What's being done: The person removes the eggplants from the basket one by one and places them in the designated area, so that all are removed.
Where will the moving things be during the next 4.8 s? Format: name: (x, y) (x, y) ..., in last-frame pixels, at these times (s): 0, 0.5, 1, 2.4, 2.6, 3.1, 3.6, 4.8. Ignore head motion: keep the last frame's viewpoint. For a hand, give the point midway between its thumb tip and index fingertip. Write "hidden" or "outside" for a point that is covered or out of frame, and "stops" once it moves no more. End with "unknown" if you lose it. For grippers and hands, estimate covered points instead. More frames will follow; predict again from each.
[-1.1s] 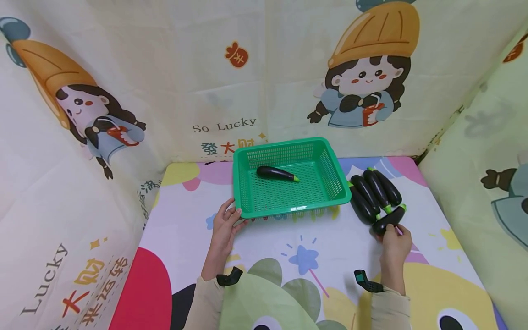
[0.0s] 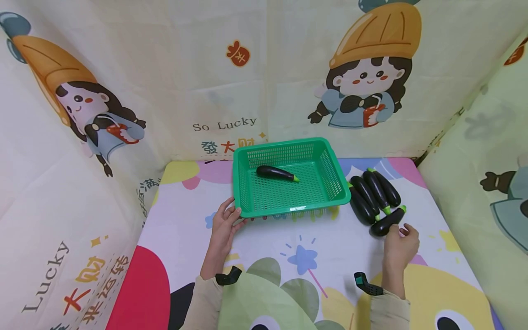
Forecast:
right hand: (407, 226) (403, 212) (382, 199) (328, 169) (321, 164) (305, 160) (285, 171) (266, 172)

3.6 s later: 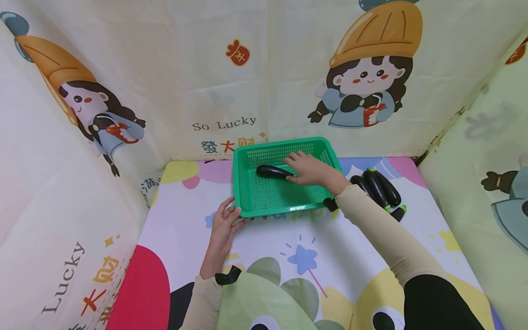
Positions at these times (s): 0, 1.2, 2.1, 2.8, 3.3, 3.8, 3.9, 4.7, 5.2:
dark purple eggplant: (276, 172) (271, 172) (272, 172) (275, 164) (287, 162) (304, 157) (309, 155) (354, 145) (376, 152)
right hand: (285, 170) (266, 172) (265, 170) (269, 163) (282, 163) (300, 159) (304, 156) (346, 138) (372, 143)

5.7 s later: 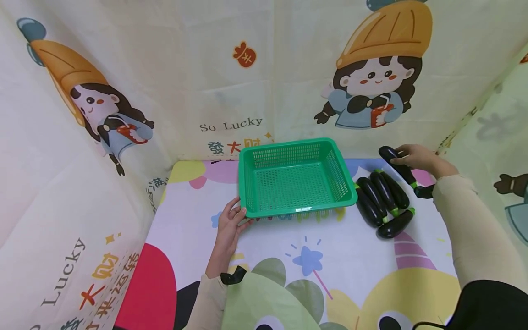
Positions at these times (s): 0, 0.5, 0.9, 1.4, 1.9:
dark purple eggplant: (398, 165) (405, 177) (406, 180) (402, 184) hidden
right hand: (397, 156) (406, 168) (408, 171) (405, 174) unknown

